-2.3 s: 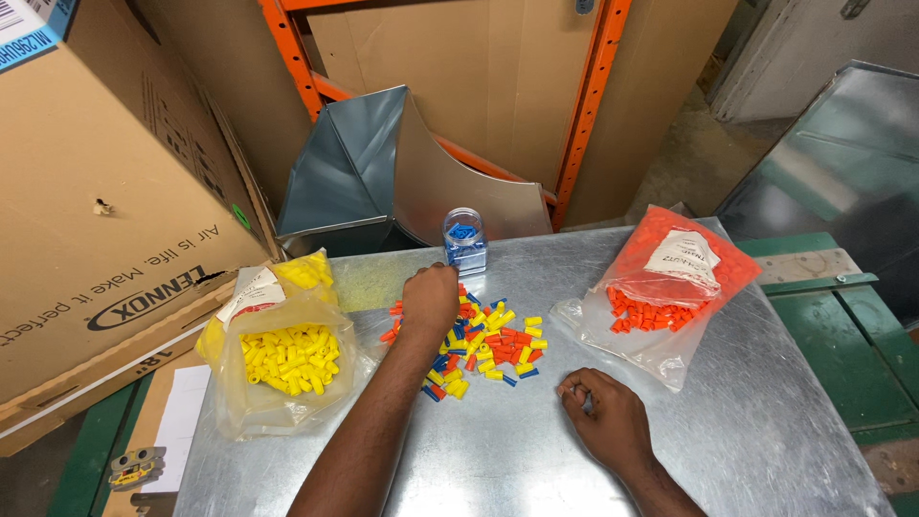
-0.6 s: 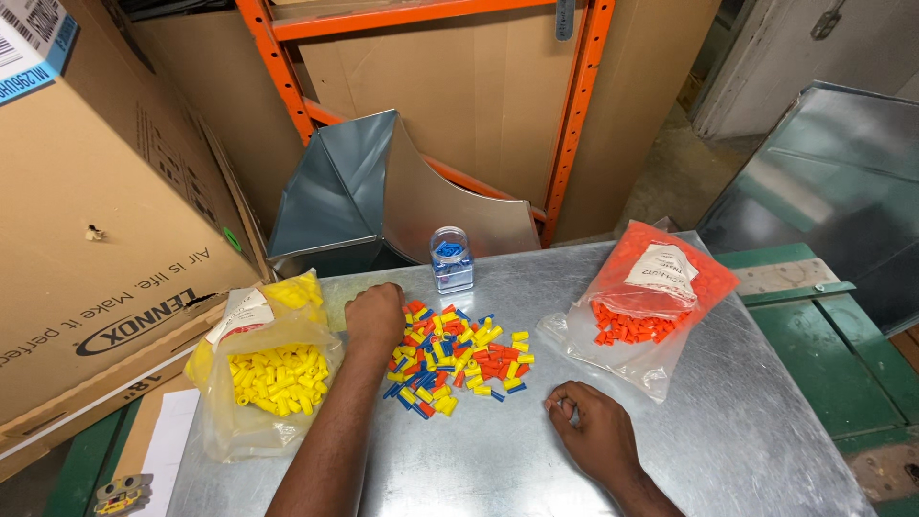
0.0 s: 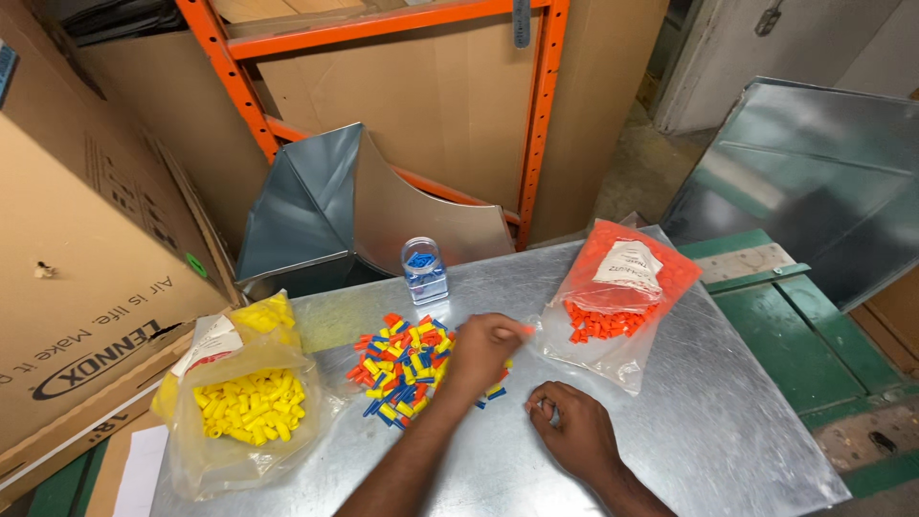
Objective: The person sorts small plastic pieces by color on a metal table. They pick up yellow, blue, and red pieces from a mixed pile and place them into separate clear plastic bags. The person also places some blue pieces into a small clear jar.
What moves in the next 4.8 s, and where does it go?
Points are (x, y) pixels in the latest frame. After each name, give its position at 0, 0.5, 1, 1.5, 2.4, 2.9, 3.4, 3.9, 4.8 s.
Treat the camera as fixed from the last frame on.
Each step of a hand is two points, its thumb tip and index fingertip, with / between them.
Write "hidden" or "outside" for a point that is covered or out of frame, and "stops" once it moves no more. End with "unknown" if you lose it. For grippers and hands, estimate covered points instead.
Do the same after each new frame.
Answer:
red plastic wire connector: hidden hidden hidden hidden hidden (390, 317) (494, 326) hidden hidden
left hand: (525, 336)/(529, 335) (510, 336)/(527, 340) (402, 315)/(390, 308) (426, 299)/(422, 298) (409, 308)/(412, 307) (390, 326)/(386, 308) (484, 329)/(492, 333) (549, 340)/(557, 330) (402, 314)/(389, 308)

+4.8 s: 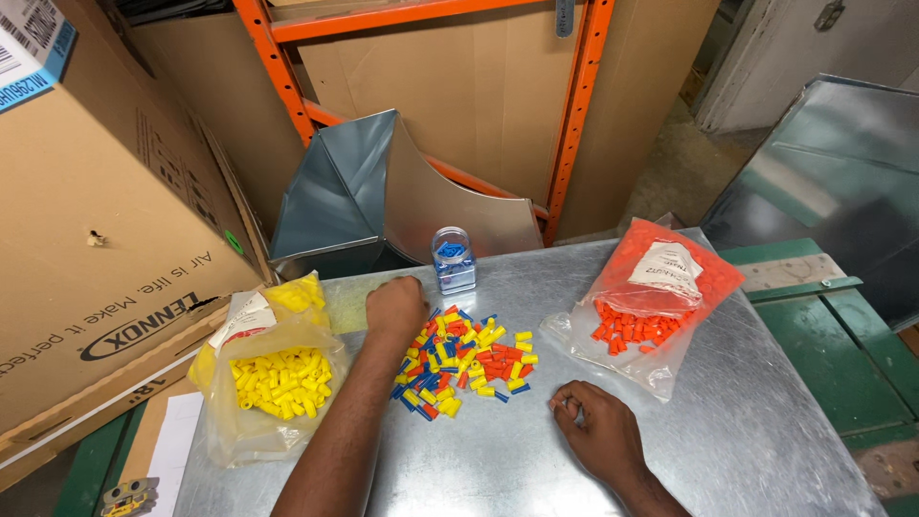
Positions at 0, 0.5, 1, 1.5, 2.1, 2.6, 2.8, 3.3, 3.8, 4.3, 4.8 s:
yellow plastic wire connector: hidden (445, 291) (381, 333) (302, 383) hidden hidden hidden hidden hidden hidden hidden
left hand: (431, 305)/(418, 298) (444, 274)/(445, 288) (377, 378)/(381, 381) (318, 381)/(297, 368) (417, 333)/(407, 310) (412, 312)/(410, 314) (384, 376)/(382, 374) (313, 368)/(294, 361) (401, 329)/(393, 307) (474, 323)/(467, 319) (604, 351)/(595, 347)
right hand: (561, 409)/(555, 409) (558, 408)/(558, 411) (554, 407)/(558, 409) (554, 407)/(556, 407) (557, 408)/(555, 409) (558, 409)/(556, 410) (554, 406)/(556, 409) (556, 407)/(558, 408) (560, 408)/(558, 410) (569, 407)/(557, 406) (574, 426)/(588, 432)

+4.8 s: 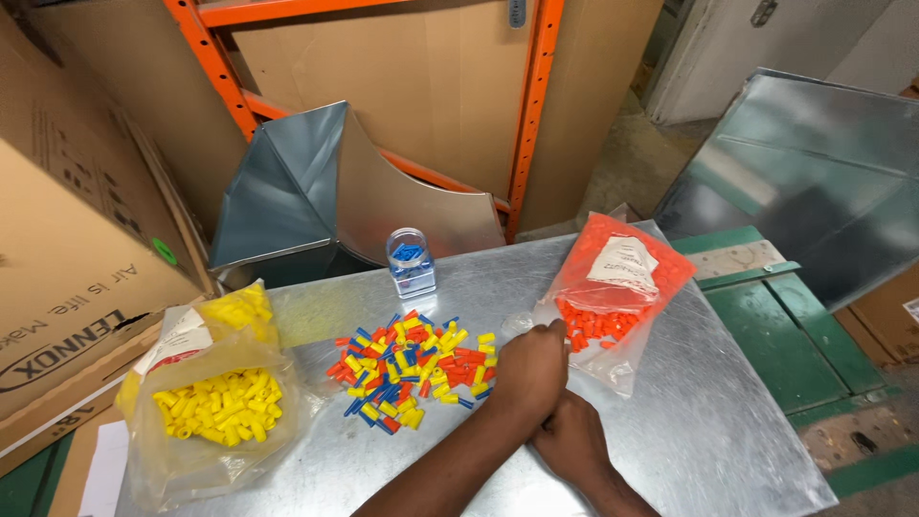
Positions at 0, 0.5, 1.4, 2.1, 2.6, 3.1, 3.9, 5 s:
left hand: (563, 348)/(555, 345) (348, 346)/(340, 318) (568, 345)/(573, 317) (370, 332)/(360, 311) (369, 313)/(352, 295) (388, 237)/(377, 238) (401, 312)/(387, 300) (393, 290)/(402, 294)
right hand: (537, 425)/(551, 430) (517, 405)/(520, 408) (525, 415)/(538, 422) (519, 403)/(524, 405) (526, 413)/(520, 412) stops

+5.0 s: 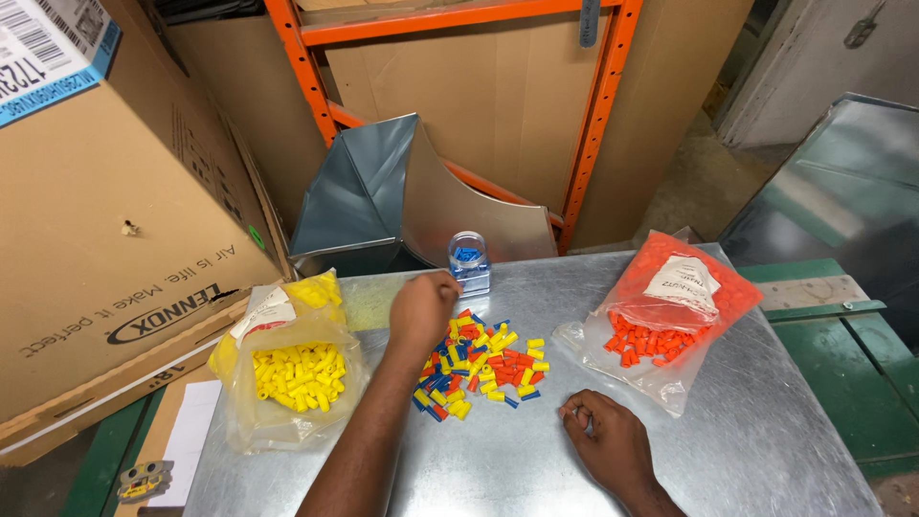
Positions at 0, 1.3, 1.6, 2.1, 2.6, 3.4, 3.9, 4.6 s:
left hand: (453, 286)/(461, 292) (629, 354)/(621, 360) (631, 359)/(625, 356) (487, 321)/(469, 313) (493, 310)/(483, 297) (478, 268)/(479, 266) (462, 331)/(457, 308) (369, 397)/(357, 392)
right hand: (569, 417)/(566, 418) (571, 422)/(587, 436) (571, 424)/(583, 432) (566, 417)/(564, 419) stops

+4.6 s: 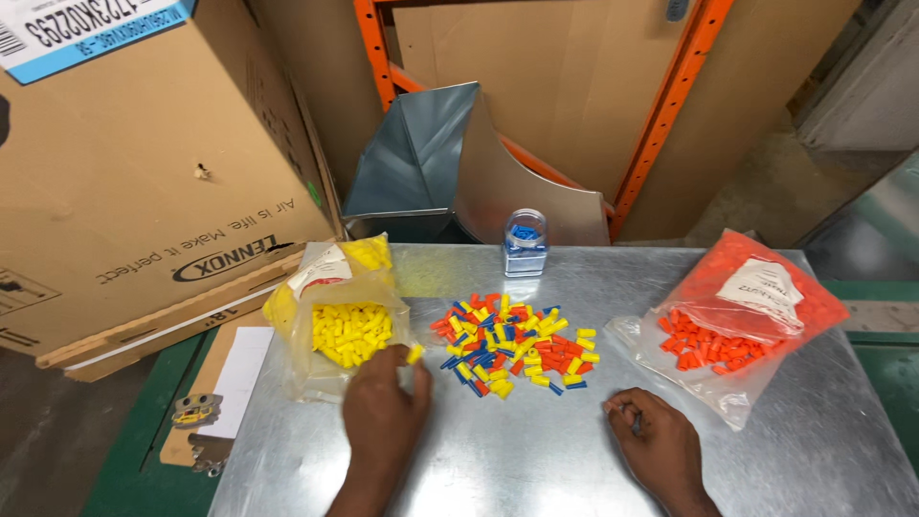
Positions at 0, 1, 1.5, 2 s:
left hand: (418, 366)/(406, 359) (480, 316)/(475, 288) (479, 287)/(470, 281) (661, 356)/(661, 351)
right hand: (611, 409)/(614, 411) (613, 412)/(615, 415) (613, 412)/(616, 416) (618, 417)/(628, 427)

